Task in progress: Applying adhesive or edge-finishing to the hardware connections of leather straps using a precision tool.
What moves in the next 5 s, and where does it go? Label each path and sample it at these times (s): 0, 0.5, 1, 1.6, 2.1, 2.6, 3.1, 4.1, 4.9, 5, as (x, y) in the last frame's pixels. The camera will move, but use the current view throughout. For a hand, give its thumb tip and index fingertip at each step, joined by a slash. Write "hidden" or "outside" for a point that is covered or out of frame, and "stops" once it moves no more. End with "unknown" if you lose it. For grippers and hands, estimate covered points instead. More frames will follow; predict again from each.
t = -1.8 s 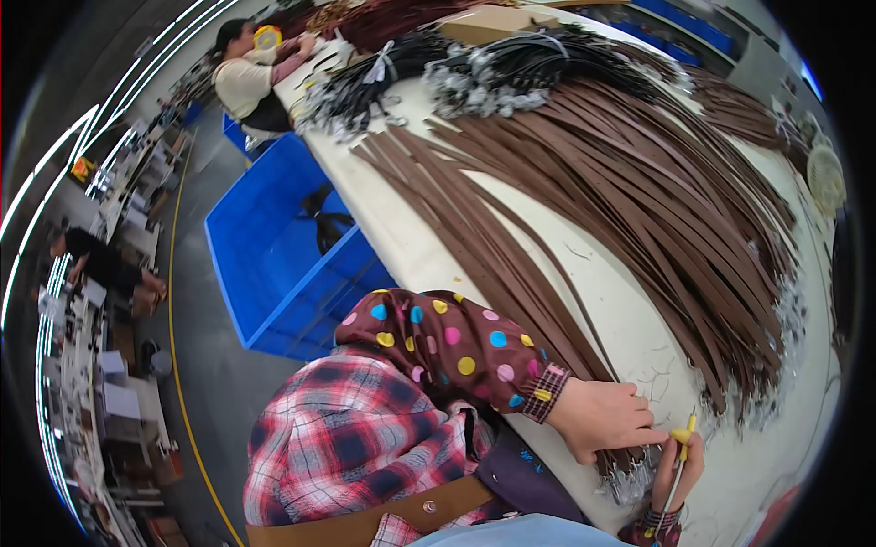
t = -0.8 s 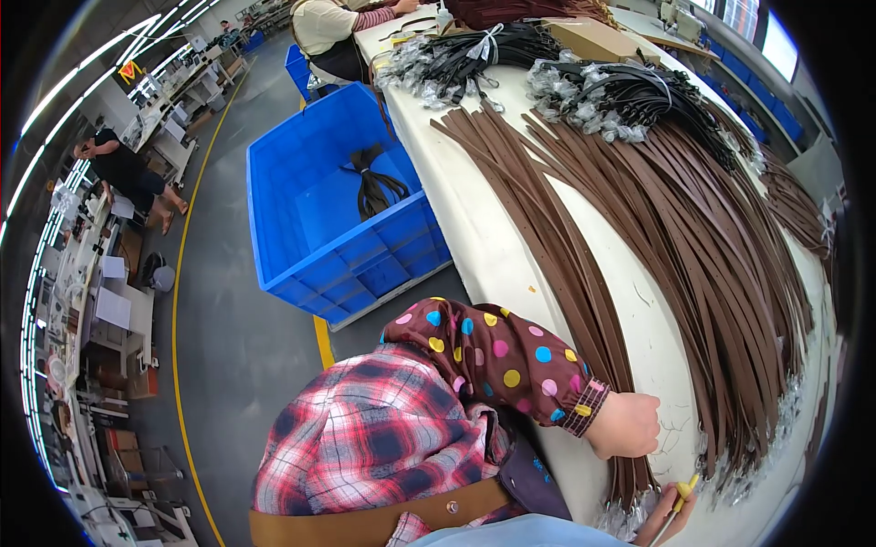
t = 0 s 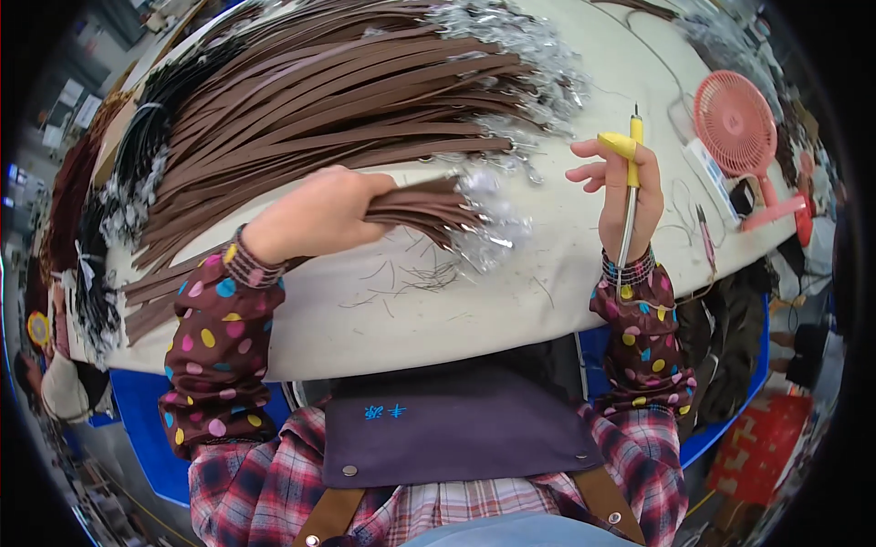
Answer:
yellow and silver heat pen: (632, 185) (657, 219) (607, 197) (561, 182) (674, 139) (682, 139) (688, 158) (696, 150) (677, 183) (676, 182)
bundle of brown leather straps: (294, 235) (320, 234) (324, 187) (369, 214) (371, 162) (385, 225) (406, 206) (381, 236) (466, 209) (466, 207)
left hand: (390, 227)/(388, 206) (406, 232)/(419, 200) (411, 186)/(424, 159) (458, 207)/(478, 159) (175, 250)/(170, 230) (184, 280)/(181, 244) (410, 238)/(402, 152) (159, 295)/(160, 282) (330, 259)/(316, 181) (354, 273)/(341, 172)
right hand: (615, 156)/(602, 139) (636, 191)/(636, 181) (544, 213)/(575, 160) (540, 178)/(539, 136) (637, 142)/(646, 108) (661, 131)/(653, 107) (657, 149)/(662, 119) (695, 134)/(673, 121) (648, 165)/(667, 142) (647, 163)/(666, 141)

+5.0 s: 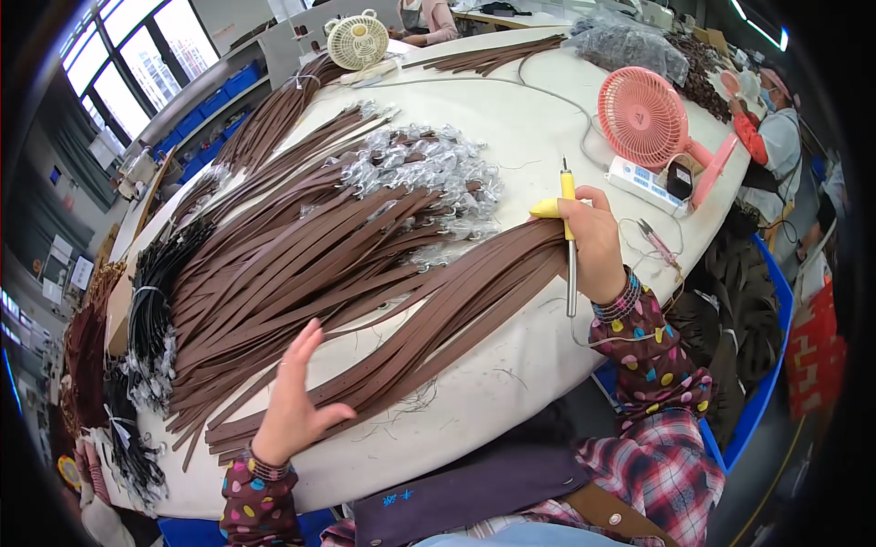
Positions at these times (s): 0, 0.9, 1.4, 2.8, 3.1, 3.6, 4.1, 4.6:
yellow and silver heat pen: (571, 232) (588, 245) (534, 305) (551, 218) (510, 257) (526, 249) (516, 221) (571, 182)
bundle of brown leather straps: (418, 335) (394, 359) (398, 378) (335, 263) (332, 299) (334, 296) (329, 307) (302, 343)
left hand: (352, 410)/(315, 339) (382, 376)/(389, 346) (378, 379)/(394, 357) (385, 270)/(376, 259) (370, 314)/(360, 302) (370, 309)/(358, 288) (337, 342)/(333, 305) (185, 427)/(181, 410)
right hand: (543, 231)/(545, 206) (548, 308)/(546, 240) (515, 351)/(505, 300) (515, 231)/(522, 201) (490, 286)/(489, 239) (498, 305)/(491, 230) (488, 244)/(480, 197) (538, 198)/(525, 163)

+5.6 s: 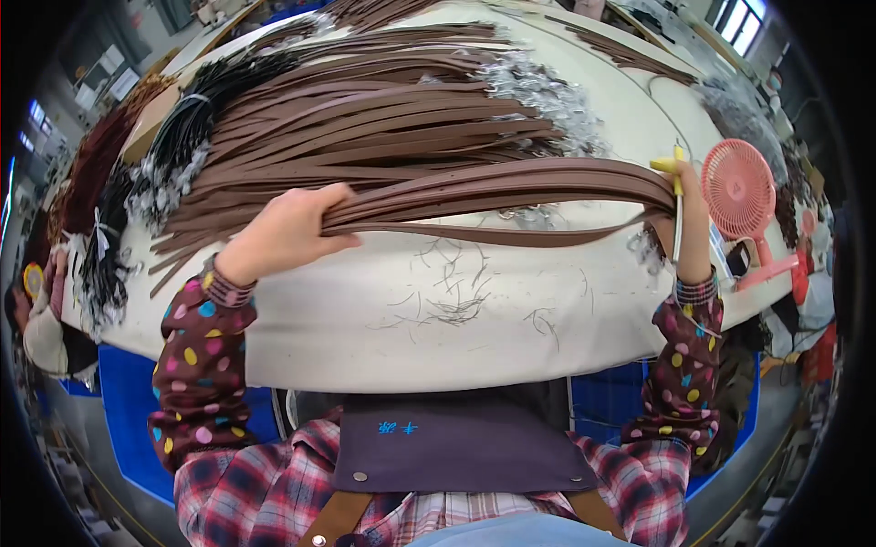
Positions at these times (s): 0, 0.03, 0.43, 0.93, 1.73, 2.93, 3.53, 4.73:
yellow and silver heat pen: (679, 198) (678, 197) (666, 197) (711, 185) (645, 57) (663, 194) (653, 206) (627, 232)
bundle of brown leather straps: (452, 194) (453, 190) (480, 248) (485, 179) (375, 2) (419, 33) (419, 33) hidden
left hand: (371, 251)/(368, 210) (346, 257)/(347, 213) (529, 331)/(540, 156) (304, 245)/(296, 219) (344, 6)/(334, 0) (463, 366)/(509, 327) (512, 302)/(529, 266) (432, 216)/(435, 200)
right hand: (646, 198)/(656, 160) (647, 197)/(659, 160) (634, 202)/(655, 152) (674, 177)/(698, 138) (614, 59)/(631, 38) (639, 169)/(651, 159) (639, 184)/(647, 177) (608, 215)/(610, 207)

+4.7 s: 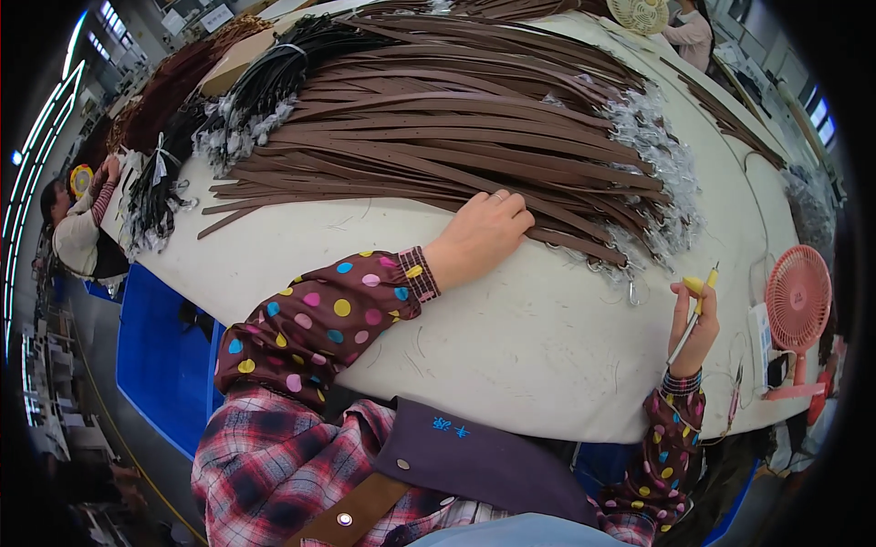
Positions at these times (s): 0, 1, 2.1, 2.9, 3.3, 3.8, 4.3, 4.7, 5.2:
yellow and silver heat pen: (695, 312) (639, 342) (729, 326) (561, 325) (561, 258) (551, 248) (563, 247) (562, 247) (532, 260)
single brown leather strap: (458, 205) (468, 269) (486, 268) (532, 291) (477, 280) (467, 283) (472, 283) (472, 283) (463, 285)
left hand: (518, 237)/(527, 222) (443, 269)/(436, 250) (371, 278)/(381, 265) (441, 291)/(455, 279) (428, 283)/(435, 266) (452, 295)/(460, 281) (451, 293)/(454, 285) (458, 290)/(454, 281) (454, 266)/(437, 258)
right hand: (683, 290)/(688, 282) (597, 338)/(617, 318) (706, 310)/(718, 293) (545, 317)/(538, 301) (519, 254)/(511, 263) (512, 240)/(520, 253) (526, 232)/(530, 249) (527, 233)/(532, 250) (482, 260)/(503, 264)

